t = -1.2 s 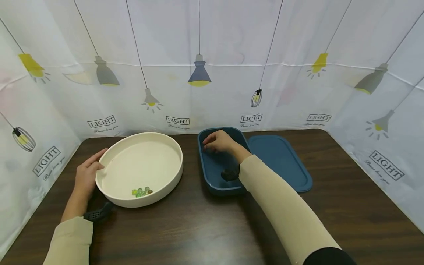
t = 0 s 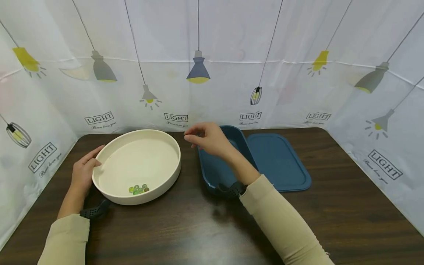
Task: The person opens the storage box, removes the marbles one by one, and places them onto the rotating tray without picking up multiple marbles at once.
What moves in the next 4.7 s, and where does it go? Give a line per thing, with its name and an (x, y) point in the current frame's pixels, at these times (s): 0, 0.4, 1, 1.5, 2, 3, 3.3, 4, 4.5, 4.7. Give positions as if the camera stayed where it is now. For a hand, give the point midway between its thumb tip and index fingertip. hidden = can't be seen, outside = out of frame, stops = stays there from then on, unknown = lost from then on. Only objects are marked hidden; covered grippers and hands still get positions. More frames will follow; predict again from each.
orange-red glass marble: hidden hidden (162, 167) (163, 180) hidden hidden (130, 194) stops
right hand: (191, 137) (164, 157) (169, 164) (169, 163) (191, 127) (209, 148) (208, 150) (186, 135) (152, 147) (146, 149)

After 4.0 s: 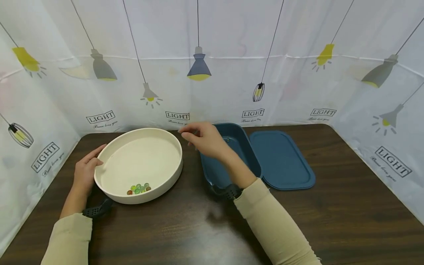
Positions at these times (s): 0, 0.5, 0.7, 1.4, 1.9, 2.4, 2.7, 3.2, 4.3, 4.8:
dark red glass marble: hidden hidden hidden (145, 161) (143, 178) (141, 186) stops
clear greenish glass marble: (229, 140) (229, 140) (229, 140) (229, 140) (229, 140) hidden hidden hidden (190, 126) (154, 139)
right hand: (187, 134) (153, 146) (147, 148) (153, 161) (151, 150) (214, 134) (229, 137) (232, 139) (193, 127) (159, 140)

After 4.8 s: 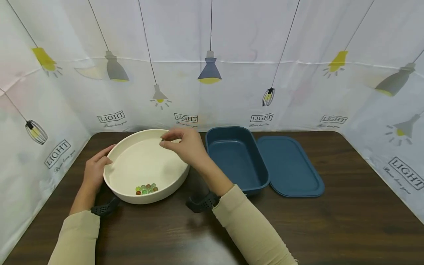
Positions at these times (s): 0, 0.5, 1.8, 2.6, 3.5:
clear greenish glass marble: (162, 141) (156, 154) (154, 179) (140, 184) (140, 184)
right hand: (168, 142) (162, 154) (168, 148) (226, 184) (243, 184)

